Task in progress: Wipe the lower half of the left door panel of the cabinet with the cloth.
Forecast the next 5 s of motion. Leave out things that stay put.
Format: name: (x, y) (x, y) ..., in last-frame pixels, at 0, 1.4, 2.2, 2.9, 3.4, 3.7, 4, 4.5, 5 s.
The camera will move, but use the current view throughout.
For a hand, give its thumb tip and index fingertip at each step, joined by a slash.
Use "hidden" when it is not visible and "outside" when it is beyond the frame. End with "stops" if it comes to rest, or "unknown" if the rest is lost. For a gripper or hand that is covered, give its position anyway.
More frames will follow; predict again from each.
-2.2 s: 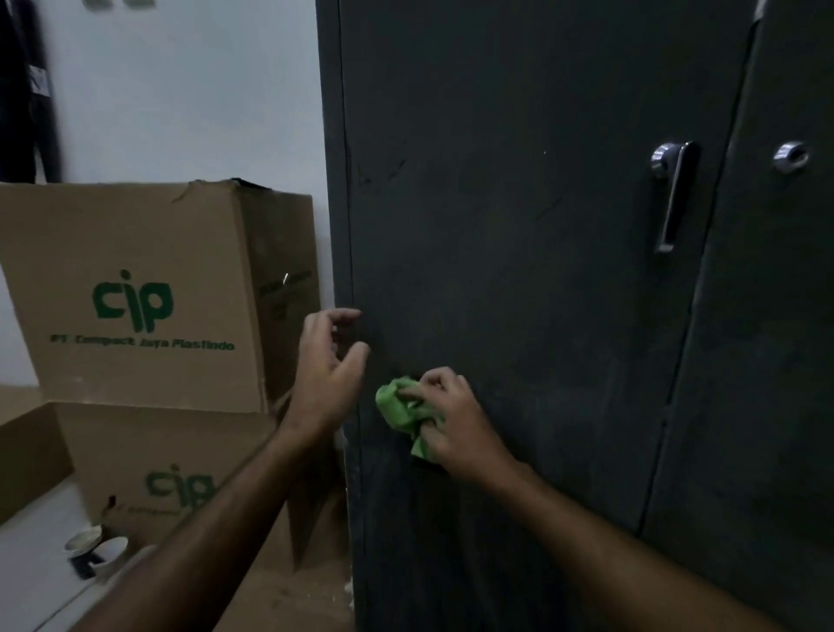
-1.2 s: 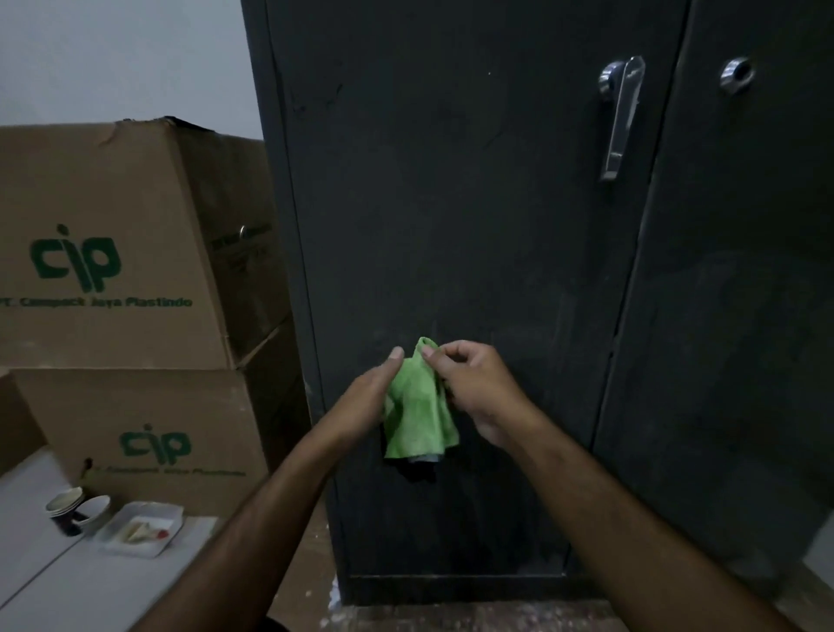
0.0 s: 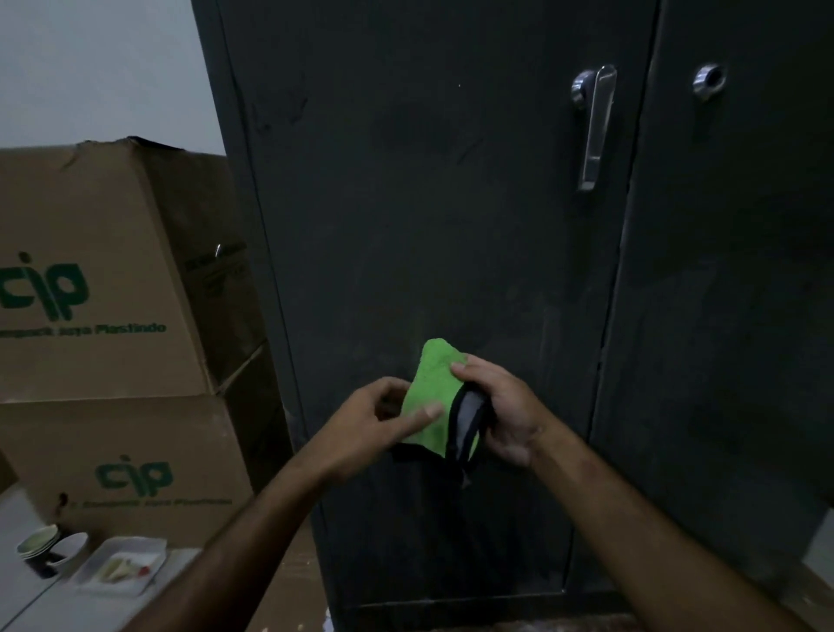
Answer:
green cloth with black trim: (443, 401) (328, 299) (402, 239) (498, 337) (563, 310) (525, 331) (611, 247) (637, 288) (655, 308)
left hand: (433, 404)/(428, 392) (221, 277)/(268, 268) (271, 305)/(260, 287) (310, 322)/(255, 301) (328, 322)/(256, 300) (333, 323)/(265, 290) (413, 334)/(397, 274) (509, 305)/(517, 242) (643, 161)/(659, 86)
right hand: (449, 368)/(430, 368) (298, 326)/(276, 295) (396, 265)/(398, 227) (507, 349)/(488, 323) (558, 323)/(558, 295) (532, 348)/(522, 315) (604, 281)/(615, 232) (630, 325)/(620, 276) (669, 348)/(656, 301)

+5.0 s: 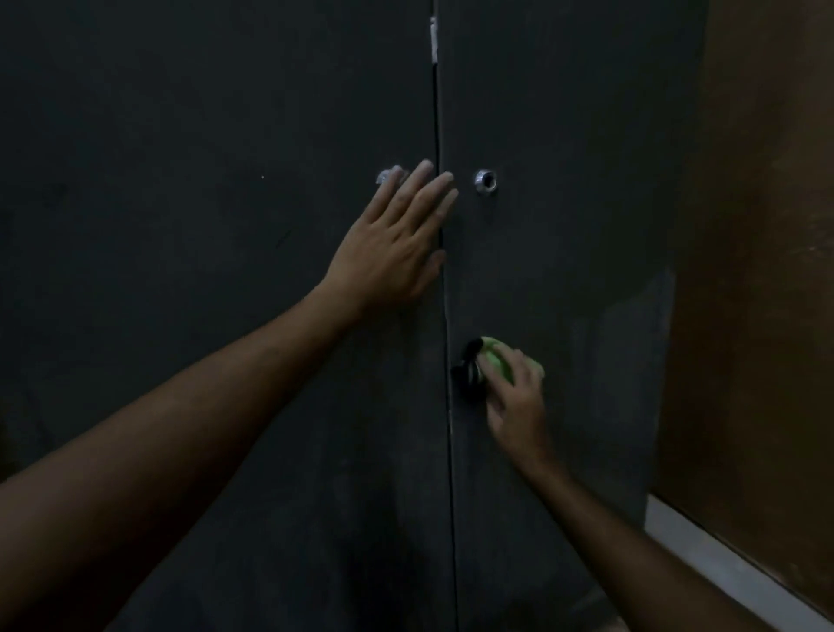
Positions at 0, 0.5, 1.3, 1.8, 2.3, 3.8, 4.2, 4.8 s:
green cloth with black trim: (485, 365) (541, 361) (587, 299) (566, 333) (613, 316) (659, 331) (652, 347) (588, 431)
left hand: (441, 246)/(443, 185) (441, 245)/(421, 239) (445, 244)/(417, 240) (446, 245)/(417, 242) (443, 247)/(416, 243) (430, 255)/(410, 248) unknown
right hand: (502, 400)/(484, 359) (541, 376)/(545, 347) (584, 317)/(600, 295) (569, 348)/(575, 318) (611, 330)/(624, 314) (652, 351)/(666, 328) (642, 368)/(656, 352) (590, 438)/(604, 417)

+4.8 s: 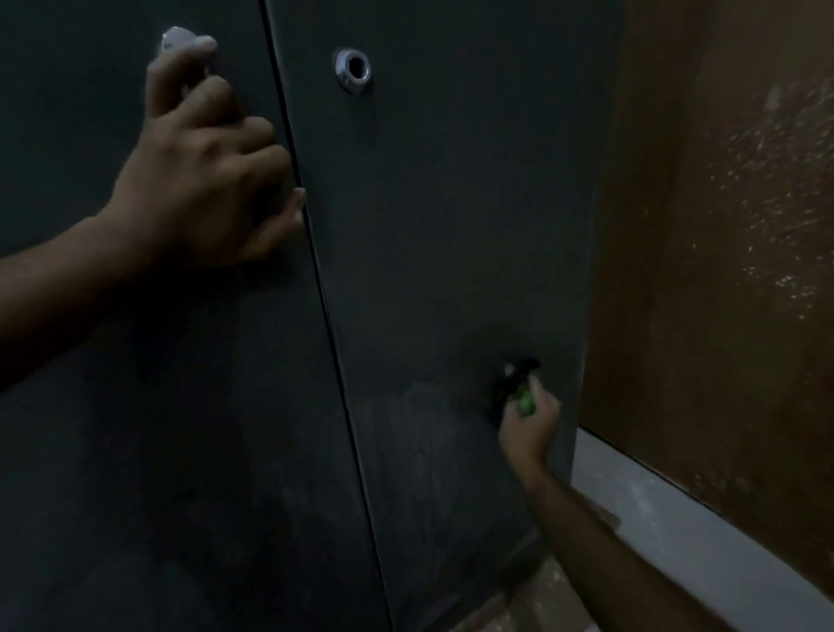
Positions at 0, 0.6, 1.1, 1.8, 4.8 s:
green cloth with black trim: (517, 388) (486, 366) (412, 439) (386, 467) (578, 409)
left hand: (295, 182)/(250, 178) (302, 178)/(254, 169) (305, 179)/(265, 170) (301, 186)/(264, 186) (401, 451)/(398, 393)
right hand: (519, 396)/(534, 372) (473, 384)/(489, 364) (407, 452)/(419, 423) (381, 478)/(392, 445) (571, 416)/(579, 409)

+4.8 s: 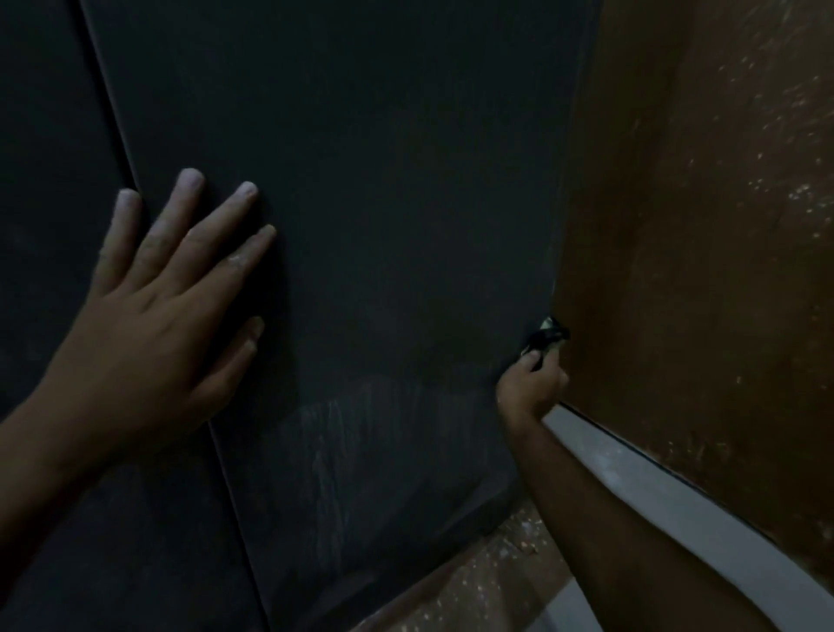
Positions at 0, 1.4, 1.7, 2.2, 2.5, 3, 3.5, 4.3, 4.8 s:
green cloth with black trim: (545, 339) (481, 316) (502, 351) (461, 334) (436, 381) (349, 374) (255, 367) (413, 444) (466, 339)
left hand: (254, 320)/(258, 227) (263, 368)/(268, 269) (257, 375)/(263, 272) (242, 403)/(254, 307) (219, 395)/(228, 298) (125, 440)/(143, 321) (132, 422)/(142, 317) (137, 424)/(150, 321) (146, 420)/(155, 316)
right hand: (535, 346)/(546, 341) (467, 346)/(482, 316) (490, 366)/(511, 350) (457, 367)/(470, 329) (452, 384)/(443, 359) (371, 395)/(351, 354) (278, 390)/(244, 343) (440, 455)/(407, 424) (499, 292)/(469, 297)

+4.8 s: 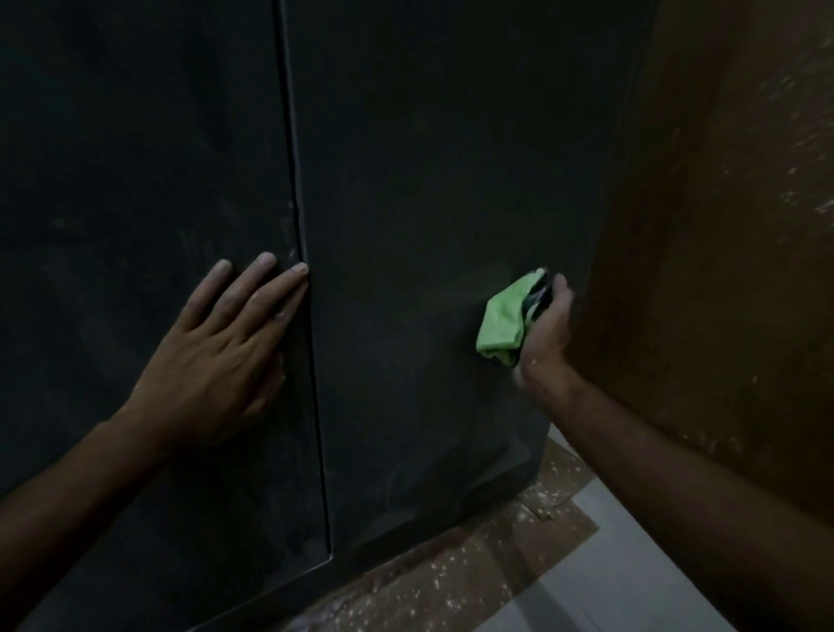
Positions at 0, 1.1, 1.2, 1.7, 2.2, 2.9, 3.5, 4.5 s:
green cloth with black trim: (512, 317) (520, 296) (460, 294) (467, 350) (535, 378) (506, 410) (542, 388) (513, 454)
left hand: (282, 350)/(295, 274) (294, 359)/(302, 277) (299, 354)/(304, 273) (370, 360)/(366, 287) (374, 361)/(367, 287) (374, 366)/(370, 290) (381, 370)/(372, 297) (369, 444)/(366, 378)
right hand: (544, 279)/(517, 281) (512, 309)/(534, 290) (454, 323)/(470, 286) (474, 379)/(483, 337) (529, 376)/(555, 361) (503, 420)/(519, 384) (548, 381)/(569, 376) (518, 448)/(535, 450)

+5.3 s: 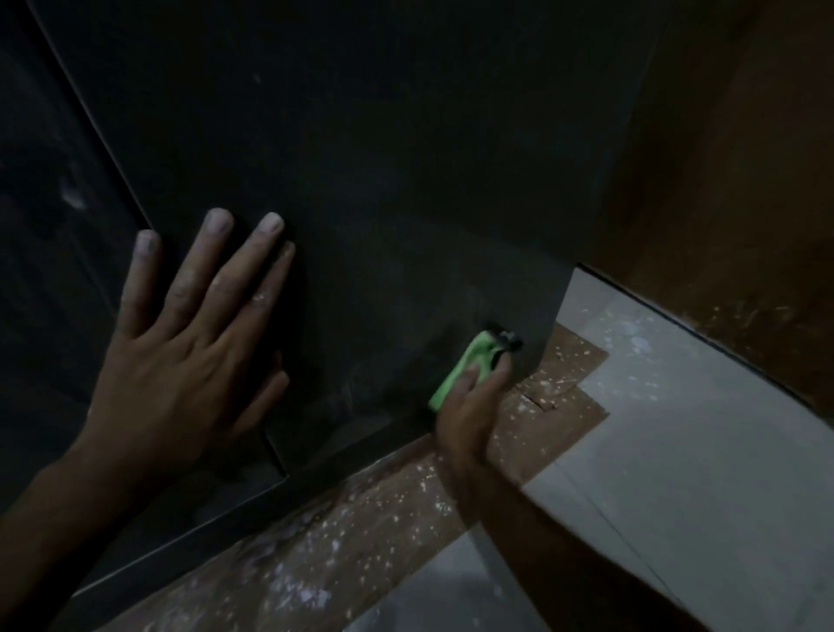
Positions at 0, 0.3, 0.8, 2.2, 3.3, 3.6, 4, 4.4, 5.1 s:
green cloth with black trim: (473, 364) (506, 302) (417, 318) (350, 448) (509, 359) (491, 379) (542, 208) (187, 108) (114, 384)
left hand: (279, 354)/(277, 238) (280, 357)/(274, 241) (272, 356)/(269, 238) (184, 372)/(203, 263) (212, 362)/(213, 262) (216, 365)/(214, 262) (200, 362)/(184, 231) outside unknown
right hand: (473, 368)/(502, 351) (494, 328)/(524, 295) (400, 344)/(416, 297) (331, 465)/(354, 421) (489, 372)/(520, 346) (476, 384)/(503, 373) (518, 209)/(558, 215) (207, 215)/(187, 117) (163, 365)/(127, 348)

